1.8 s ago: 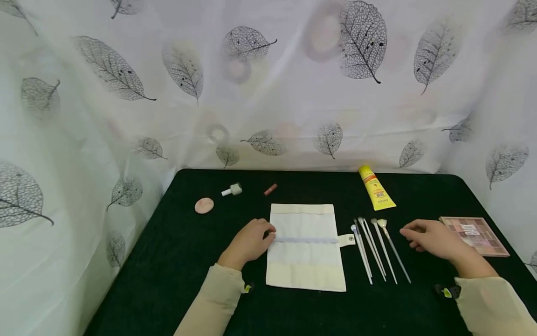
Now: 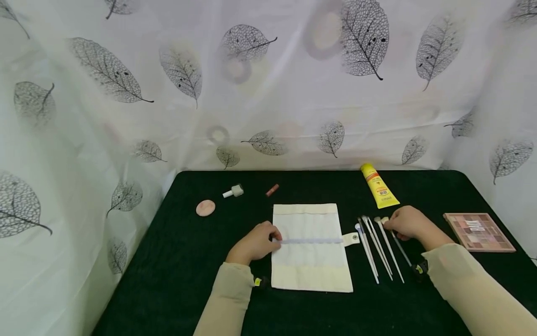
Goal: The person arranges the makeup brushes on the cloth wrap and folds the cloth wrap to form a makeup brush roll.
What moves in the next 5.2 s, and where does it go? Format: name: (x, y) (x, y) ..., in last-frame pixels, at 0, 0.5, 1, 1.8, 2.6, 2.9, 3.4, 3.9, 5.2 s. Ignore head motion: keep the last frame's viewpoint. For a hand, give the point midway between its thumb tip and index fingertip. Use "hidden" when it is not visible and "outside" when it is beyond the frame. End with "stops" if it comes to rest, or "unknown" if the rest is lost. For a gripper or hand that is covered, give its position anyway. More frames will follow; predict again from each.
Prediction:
gray-handled makeup brush with cream bristles: (400, 249) (402, 249) (382, 233) (317, 209) (300, 207) (297, 210) (292, 213) (286, 218) (283, 242)
right hand: (390, 227) (392, 223) (384, 206) (331, 192) (314, 190) (310, 191) (299, 196) (290, 201) (283, 221)

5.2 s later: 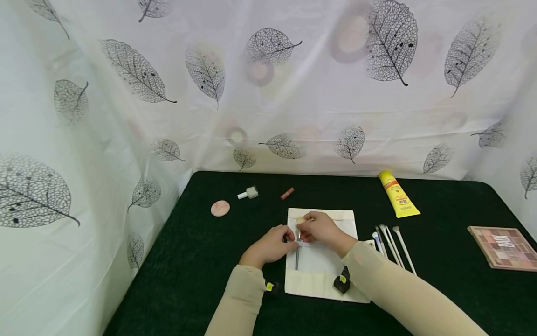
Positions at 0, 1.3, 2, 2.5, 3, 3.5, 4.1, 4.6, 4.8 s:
white makeup brush with angled gray bristles: (408, 257) (408, 257) (408, 257) (408, 257) (417, 263) (419, 263) (421, 267) (422, 264) (420, 259)
left hand: (296, 243) (302, 248) (307, 247) (312, 253) stops
right hand: (298, 226) (310, 223) (394, 213) (409, 227) (401, 231) (400, 234) (400, 238) (401, 232) (404, 225)

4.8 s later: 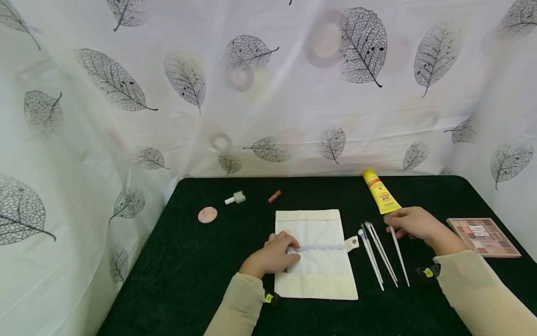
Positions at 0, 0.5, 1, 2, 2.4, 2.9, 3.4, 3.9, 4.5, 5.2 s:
white makeup brush with angled gray bristles: (399, 252) (374, 234) (332, 231) (310, 224) (307, 228) (300, 239) (297, 244) (296, 249) (295, 251) (299, 239)
right hand: (386, 221) (371, 204) (341, 206) (328, 199) (319, 205) (308, 216) (303, 224) (300, 233) (299, 236) (349, 210)

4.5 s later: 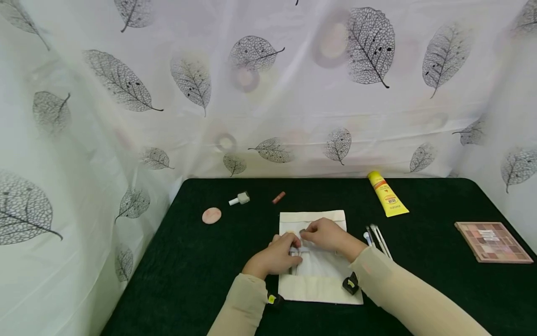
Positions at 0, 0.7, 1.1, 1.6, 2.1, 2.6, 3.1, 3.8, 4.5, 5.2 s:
white makeup brush with angled gray bristles: (301, 254) (305, 242) (305, 242) (305, 242) hidden hidden hidden hidden hidden hidden
slim white makeup brush with small dark tip: (385, 245) (385, 245) (385, 245) (385, 245) (395, 255) (392, 249) (396, 255) (374, 230) (340, 228) (327, 226)
left hand: (302, 255) (307, 256) (306, 255) (316, 255) stops
right hand: (303, 238) (355, 212) (381, 225) (379, 232) (379, 237) (378, 235) (379, 227) (375, 201) (345, 203) (338, 202)

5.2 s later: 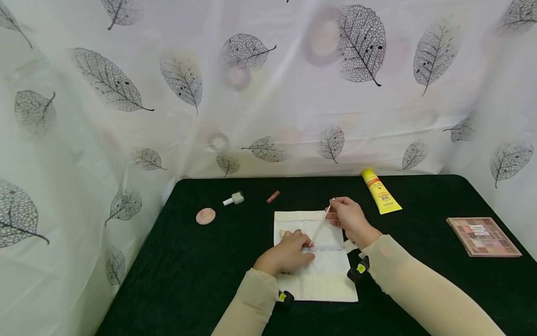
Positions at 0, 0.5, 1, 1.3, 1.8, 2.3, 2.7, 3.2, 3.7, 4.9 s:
slim white makeup brush with small dark tip: (321, 225) (323, 223) (315, 232) (314, 241) (314, 249) (315, 253) stops
right hand: (332, 200) (332, 198) (316, 208) (314, 217) (312, 225) (311, 233) (312, 234) (343, 211) (368, 224) (364, 237)

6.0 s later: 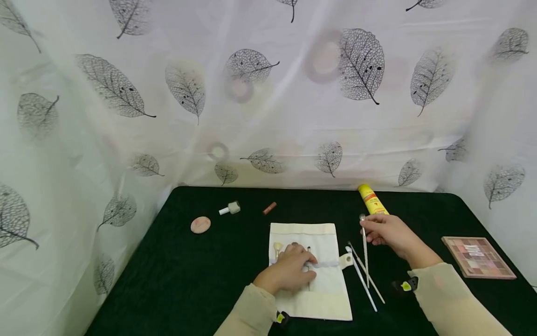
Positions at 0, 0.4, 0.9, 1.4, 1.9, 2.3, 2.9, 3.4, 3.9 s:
white makeup brush with rounded gray bristles: (366, 251) (351, 230) (328, 232) (320, 243) (319, 255) (318, 262) (318, 266) stops
right hand: (360, 223) (359, 206) (337, 207) (322, 219) (319, 232) (318, 241) (319, 250) (320, 251) (339, 232)

